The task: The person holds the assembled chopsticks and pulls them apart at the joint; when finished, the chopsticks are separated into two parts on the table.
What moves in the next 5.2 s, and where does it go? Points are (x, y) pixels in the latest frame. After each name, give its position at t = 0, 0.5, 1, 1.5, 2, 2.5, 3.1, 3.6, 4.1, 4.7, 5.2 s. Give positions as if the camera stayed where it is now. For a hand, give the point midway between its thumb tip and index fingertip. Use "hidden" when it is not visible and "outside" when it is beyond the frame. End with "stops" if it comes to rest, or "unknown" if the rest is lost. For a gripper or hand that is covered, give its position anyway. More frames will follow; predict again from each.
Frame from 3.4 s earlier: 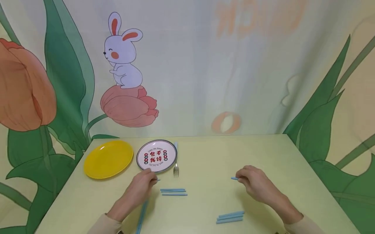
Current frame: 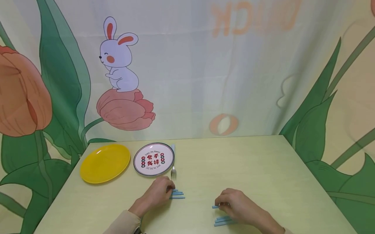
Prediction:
light blue chopstick half: (224, 206) (224, 207) (224, 209) (224, 211) (224, 212) stops
left hand: (175, 184) (175, 184) (175, 185) (175, 184) (174, 184) (170, 182) (165, 188) (156, 197) (149, 205) (146, 212) (146, 216)
right hand: (215, 199) (216, 201) (216, 203) (215, 205) (215, 206) stops

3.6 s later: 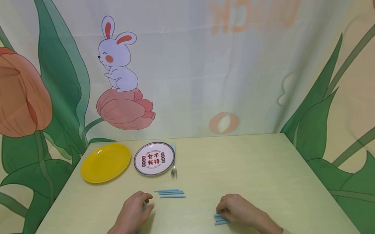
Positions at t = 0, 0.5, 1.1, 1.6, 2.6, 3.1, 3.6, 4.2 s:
left hand: (156, 196) (150, 204) (147, 211) (146, 215) (144, 217) (142, 219) (140, 218) (143, 215)

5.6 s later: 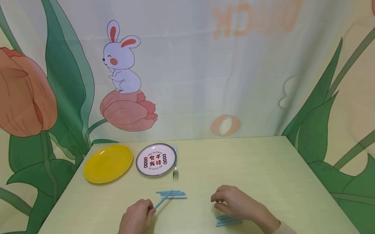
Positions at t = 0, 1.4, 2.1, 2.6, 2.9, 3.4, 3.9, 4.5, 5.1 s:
light blue chopstick half: (151, 211) (165, 207) (172, 205) (176, 205) (179, 204) (180, 203) (146, 190) (156, 194) (160, 194)
light blue chopstick half: (165, 198) (186, 198) (193, 200) (197, 200) (200, 200) (202, 200) (228, 188) (220, 194) (221, 194)
left hand: (157, 204) (174, 198) (179, 198) (183, 197) (185, 196) (188, 195) (160, 185) (168, 188) (170, 189)
right hand: (211, 197) (204, 190) (200, 192) (198, 193) (196, 194) (195, 196) (218, 186) (213, 190) (214, 191)

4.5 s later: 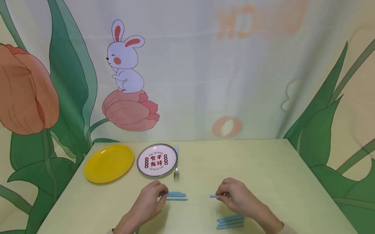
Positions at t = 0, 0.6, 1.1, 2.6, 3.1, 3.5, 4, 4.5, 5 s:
light blue chopstick half: (156, 194) (161, 195) (162, 195) (166, 192) stops
light blue chopstick half: (221, 196) (223, 196) (224, 195) (227, 198) (228, 200) (229, 200) stops
left hand: (169, 189) (171, 190) (172, 192) (175, 187) stops
right hand: (214, 192) (215, 192) (217, 192) (219, 194) (220, 194) (220, 194) (221, 196) stops

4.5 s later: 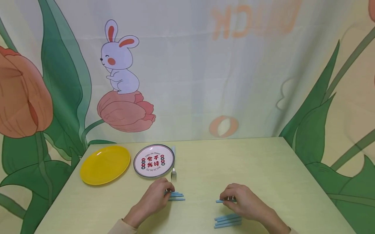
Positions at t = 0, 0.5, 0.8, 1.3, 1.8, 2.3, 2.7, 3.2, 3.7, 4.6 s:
light blue chopstick half: (227, 201) (228, 201) (228, 203) (229, 204) (229, 206) (229, 207) (229, 208) stops
right hand: (219, 196) (220, 197) (220, 198) (221, 199) (221, 200) (221, 201) (220, 202) stops

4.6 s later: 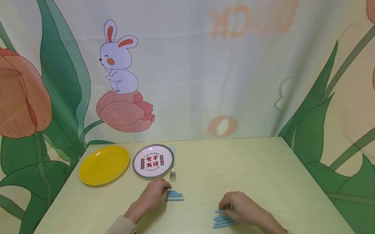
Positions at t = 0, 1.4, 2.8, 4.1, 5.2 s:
left hand: (171, 184) (157, 199) (147, 208) (142, 216) (140, 219)

